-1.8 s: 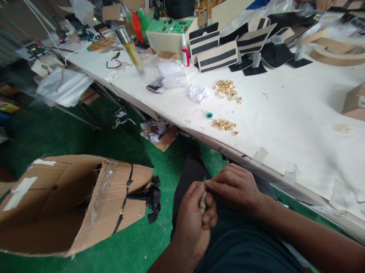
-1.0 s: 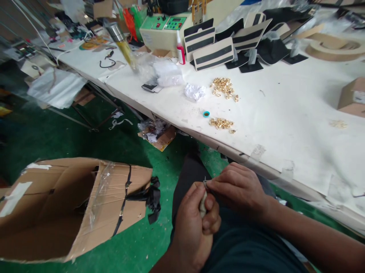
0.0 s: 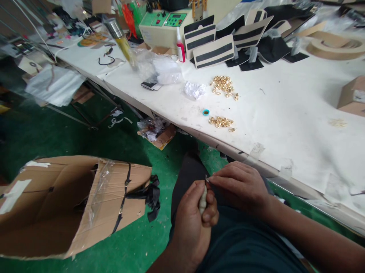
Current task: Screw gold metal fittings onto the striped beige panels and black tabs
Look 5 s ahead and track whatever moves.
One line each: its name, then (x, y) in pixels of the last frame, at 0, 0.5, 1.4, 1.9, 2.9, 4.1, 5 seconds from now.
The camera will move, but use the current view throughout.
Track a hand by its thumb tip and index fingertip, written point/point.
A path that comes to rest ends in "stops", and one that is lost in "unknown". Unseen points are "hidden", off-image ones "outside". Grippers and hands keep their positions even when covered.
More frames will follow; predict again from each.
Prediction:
small awl with pale handle: (203, 199) (205, 200) (207, 198) (206, 199) (209, 196) (214, 199) hidden
small square metal plate: (207, 178) (209, 180) (210, 182) (213, 177) (214, 178) (211, 169) (165, 117)
left hand: (206, 182)/(205, 191) (209, 181)/(206, 193) (211, 181)/(207, 192) (210, 180)/(210, 192) (211, 180)/(209, 190) (214, 183)/(217, 191) (185, 152)/(192, 148)
right hand: (217, 185)/(210, 184) (217, 188)/(213, 188) (218, 188)/(213, 189) (221, 183)/(217, 183) (221, 185)/(217, 183) (217, 174)/(213, 175) (170, 119)/(168, 119)

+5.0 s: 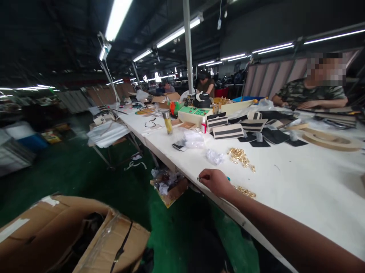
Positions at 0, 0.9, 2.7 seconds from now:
small square metal plate: (199, 179) (198, 168) (198, 168)
crumpled white cloth: (214, 156) (210, 158) (203, 194)
left hand: (221, 223)/(226, 218) (192, 229)/(199, 238) (168, 260)/outside
right hand: (203, 181)/(201, 181) (211, 164)/(210, 160) (212, 205)/(215, 214)

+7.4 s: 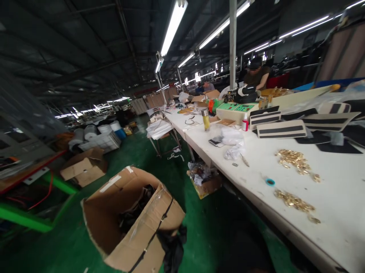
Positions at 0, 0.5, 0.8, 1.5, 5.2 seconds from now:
left hand: (269, 265)/(267, 257) outside outside outside unknown

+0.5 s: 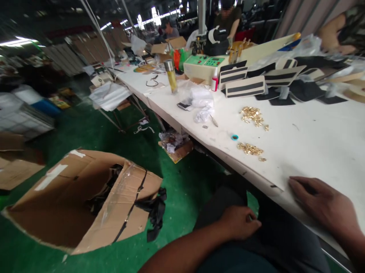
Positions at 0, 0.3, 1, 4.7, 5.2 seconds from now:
left hand: (260, 224)/(258, 222) (265, 227)/(265, 226) (243, 219)/(242, 220) unknown
right hand: (293, 182)/(293, 183) (293, 178)/(291, 179) (301, 178)/(294, 179) (347, 114)/(347, 109) (314, 63)/(323, 64)

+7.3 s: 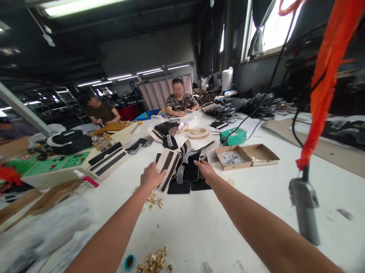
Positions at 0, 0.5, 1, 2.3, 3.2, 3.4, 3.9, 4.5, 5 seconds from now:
striped beige panel with black back and tab: hidden (209, 172) outside outside outside outside outside outside outside
left hand: (166, 169)/(158, 163) (204, 210)/(200, 202) outside/(220, 266) outside outside outside outside outside outside

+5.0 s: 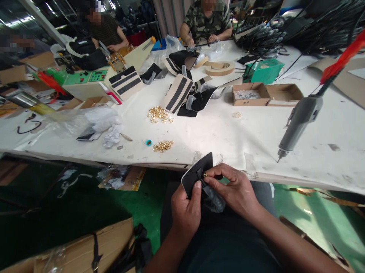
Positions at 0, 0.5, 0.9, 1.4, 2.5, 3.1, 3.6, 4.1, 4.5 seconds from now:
striped beige panel with black back and tab: (200, 179) (197, 177) (199, 178) (198, 177) (218, 185) (234, 189) (235, 188) (232, 187) (229, 183)
left hand: (199, 182)/(201, 178) (196, 186)/(198, 175) (198, 187)/(203, 174) (196, 188)/(201, 171) (219, 161)/(210, 142) (224, 159)/(222, 144) (225, 156)/(229, 145) (227, 156)/(231, 152) (227, 158)/(230, 154)
right hand: (206, 178)/(206, 179) (202, 177)/(203, 180) (206, 178)/(205, 184) (203, 175)/(203, 180) (231, 158)/(225, 159) (231, 155)/(233, 158) (234, 155)/(235, 157) (241, 151)/(241, 142) (241, 119)/(239, 116)

